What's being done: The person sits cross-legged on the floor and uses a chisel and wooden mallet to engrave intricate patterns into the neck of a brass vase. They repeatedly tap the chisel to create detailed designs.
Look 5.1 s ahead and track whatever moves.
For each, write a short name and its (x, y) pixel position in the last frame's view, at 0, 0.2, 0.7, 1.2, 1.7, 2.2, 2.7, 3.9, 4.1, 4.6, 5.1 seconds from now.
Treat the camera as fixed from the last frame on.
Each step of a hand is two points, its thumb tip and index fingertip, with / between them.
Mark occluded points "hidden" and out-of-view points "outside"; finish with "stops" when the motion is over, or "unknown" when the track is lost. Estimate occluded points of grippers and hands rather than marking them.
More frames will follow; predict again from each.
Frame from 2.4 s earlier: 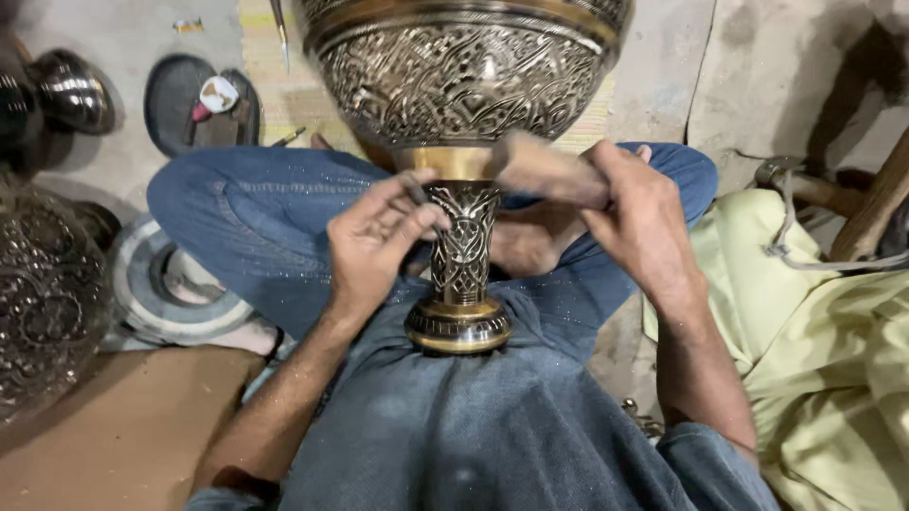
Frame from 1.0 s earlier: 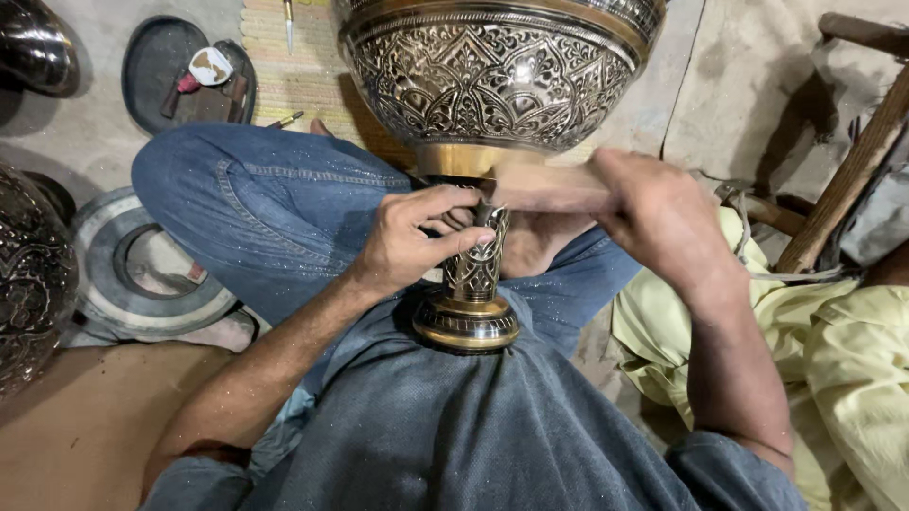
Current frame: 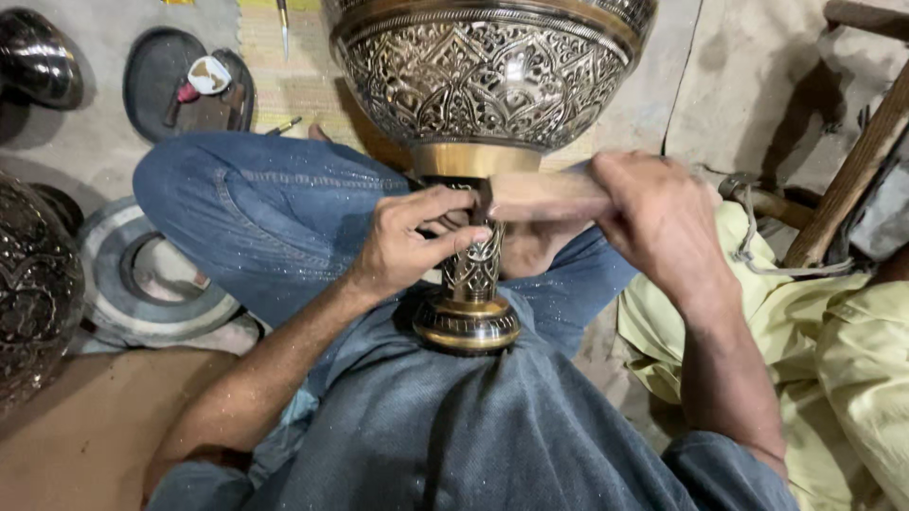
wooden mallet stick: (575, 196) (568, 178) (722, 112) (607, 165) (589, 180) (577, 197) (616, 164) (582, 170) (629, 147) (573, 192) (583, 204)
right hand: (595, 213)/(609, 180) (593, 218)/(597, 178) (612, 165)/(622, 168) (612, 199)/(620, 159) (620, 195)/(627, 161) (599, 202)/(608, 186) (606, 207)/(615, 184) (596, 207)/(602, 183) (601, 214)/(604, 180) (597, 218)/(605, 185) (608, 218)/(612, 181)

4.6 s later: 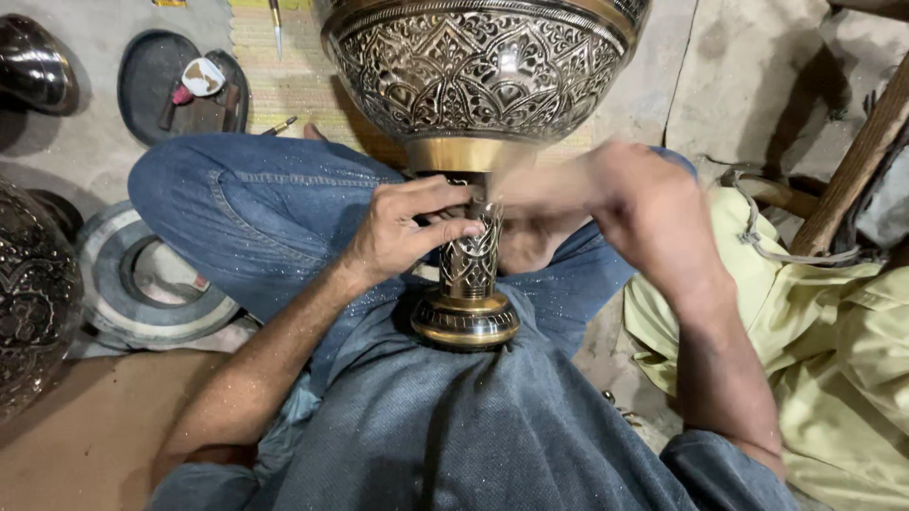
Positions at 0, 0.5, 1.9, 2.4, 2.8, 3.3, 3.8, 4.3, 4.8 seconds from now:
wooden mallet stick: (568, 182) (578, 194) (580, 186) (626, 161) (579, 195) (600, 180) (582, 176) (622, 163) (573, 189)
right hand: (593, 208)/(600, 174) (604, 207)/(607, 169) (601, 209)/(600, 162) (595, 210)/(601, 174) (598, 210)/(614, 164) (592, 198)/(614, 168) (601, 205)/(606, 156) (592, 181)/(613, 157) (595, 204)/(607, 157)

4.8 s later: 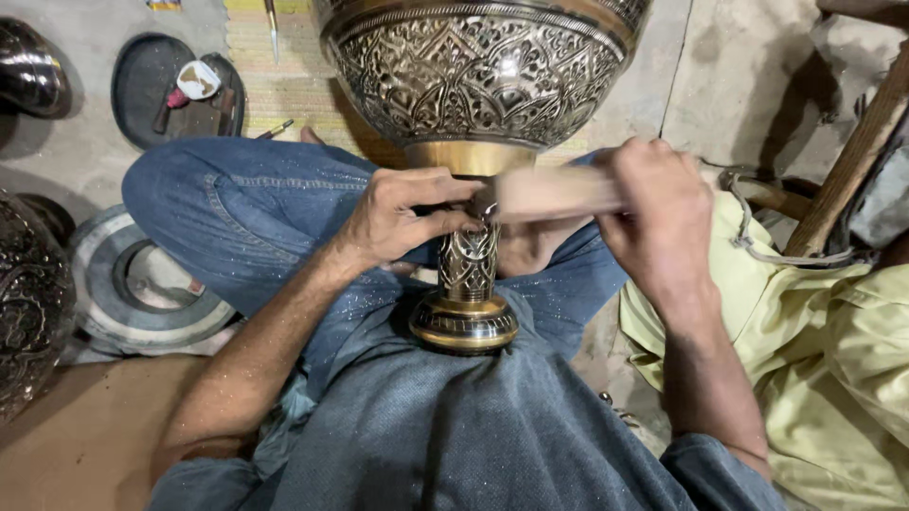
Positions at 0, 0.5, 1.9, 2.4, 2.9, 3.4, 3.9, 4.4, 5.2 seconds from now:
wooden mallet stick: (575, 192) (594, 183) (585, 172) (576, 175) (596, 184) (584, 173) (598, 132) (581, 148) (556, 191)
left hand: (468, 223)/(478, 184) (468, 225)/(482, 189) (480, 224)/(469, 195) (481, 226)/(468, 195) (480, 224)/(467, 191) (483, 223)/(473, 189) stops
right hand: (597, 208)/(610, 160) (585, 199)/(603, 168) (596, 188)/(604, 139) (604, 184)/(624, 147) (605, 201)/(621, 153) (601, 195)/(616, 151) (589, 204)/(601, 156) (578, 199)/(589, 161) (581, 202)/(590, 162)

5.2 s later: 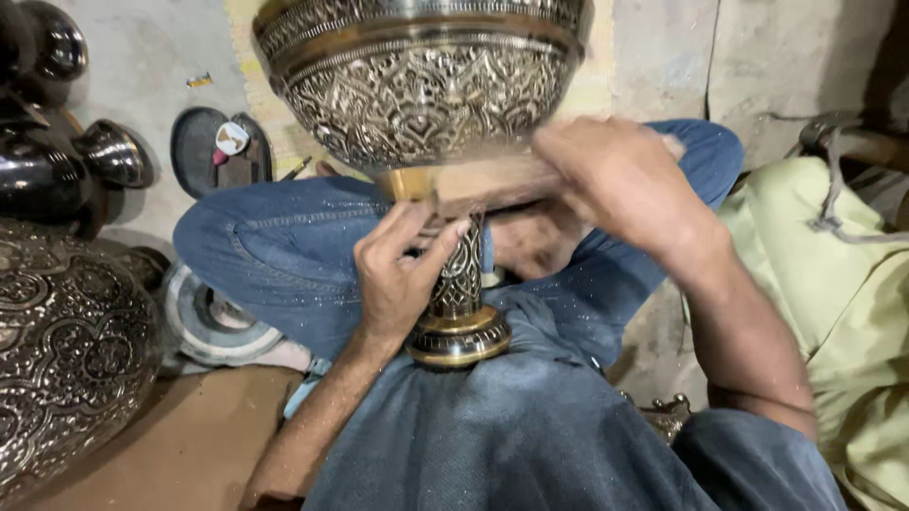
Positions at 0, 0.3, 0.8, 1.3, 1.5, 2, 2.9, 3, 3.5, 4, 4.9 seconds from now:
wooden mallet stick: (533, 175) (534, 174) (533, 174) (537, 175) (536, 179) (540, 182) (540, 188) (538, 178) (588, 149) (529, 176) (526, 178)
small metal chisel: (439, 221) (438, 222) (440, 224) (438, 226) (442, 226) (443, 228) (446, 229) (456, 221) (458, 219) (441, 230) (443, 223)
left hand: (459, 226)/(442, 200) (459, 223)/(441, 195) (460, 226)/(444, 196) (460, 231)/(449, 200) (461, 237)/(448, 209) (462, 235)/(450, 202) (462, 242)/(453, 199) (462, 242)/(457, 198) (461, 246)/(461, 203) (451, 250)/(439, 214) (452, 246)/(442, 206)
right hand: (563, 181)/(562, 138) (569, 179)/(559, 143) (560, 179)/(555, 146) (561, 179)/(556, 147) (556, 192)/(561, 155) (569, 191)/(560, 156) (563, 204)/(569, 171) (561, 199)/(555, 160) (568, 193)/(575, 159) (555, 189)/(536, 141) (552, 195)/(543, 152)

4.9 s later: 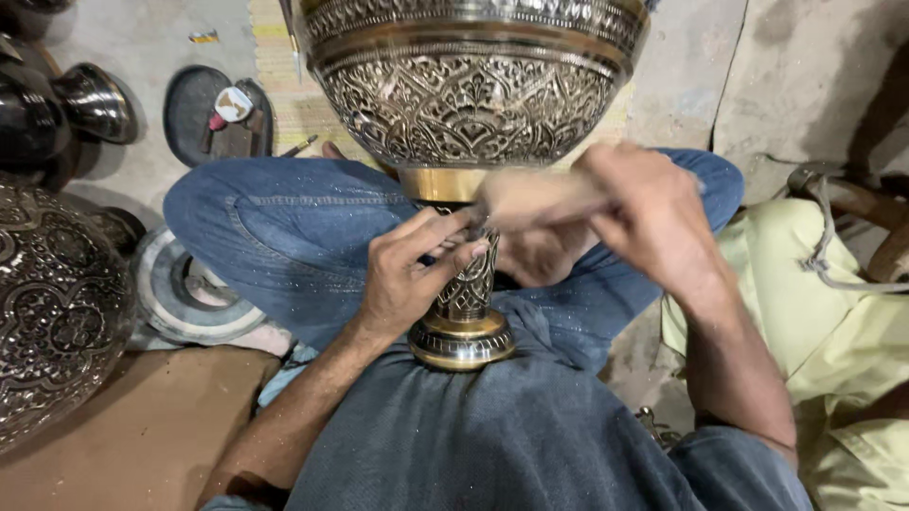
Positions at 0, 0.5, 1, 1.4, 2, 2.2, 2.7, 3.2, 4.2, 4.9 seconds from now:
right hand: (583, 215)/(582, 172) (589, 207)/(588, 178) (585, 214)/(589, 175) (590, 226)/(594, 182) (583, 227)/(596, 188) (584, 230)/(592, 191) (586, 228)/(586, 188) (592, 213)/(588, 163) (590, 222)/(600, 177) (600, 201)/(597, 171)

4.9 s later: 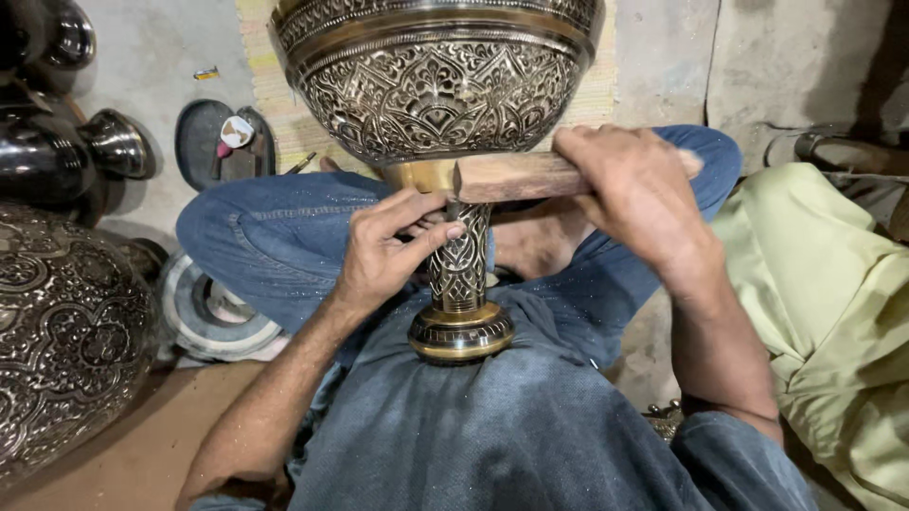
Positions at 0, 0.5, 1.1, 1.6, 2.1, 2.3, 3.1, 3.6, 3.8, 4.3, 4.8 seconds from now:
wooden mallet stick: (554, 173) (551, 178) (564, 138) (554, 178) (553, 184) (555, 185) (549, 158) (546, 175) (535, 163) (551, 152) (547, 170)
right hand: (578, 179)/(571, 148) (575, 179)/(573, 148) (571, 193)/(568, 155) (569, 192)/(574, 156) (579, 196)/(577, 155) (580, 205)/(580, 161) (578, 175)/(573, 134) (570, 188)/(566, 155) (558, 191)/(567, 154) (574, 166)/(571, 128) (573, 175)/(568, 147)

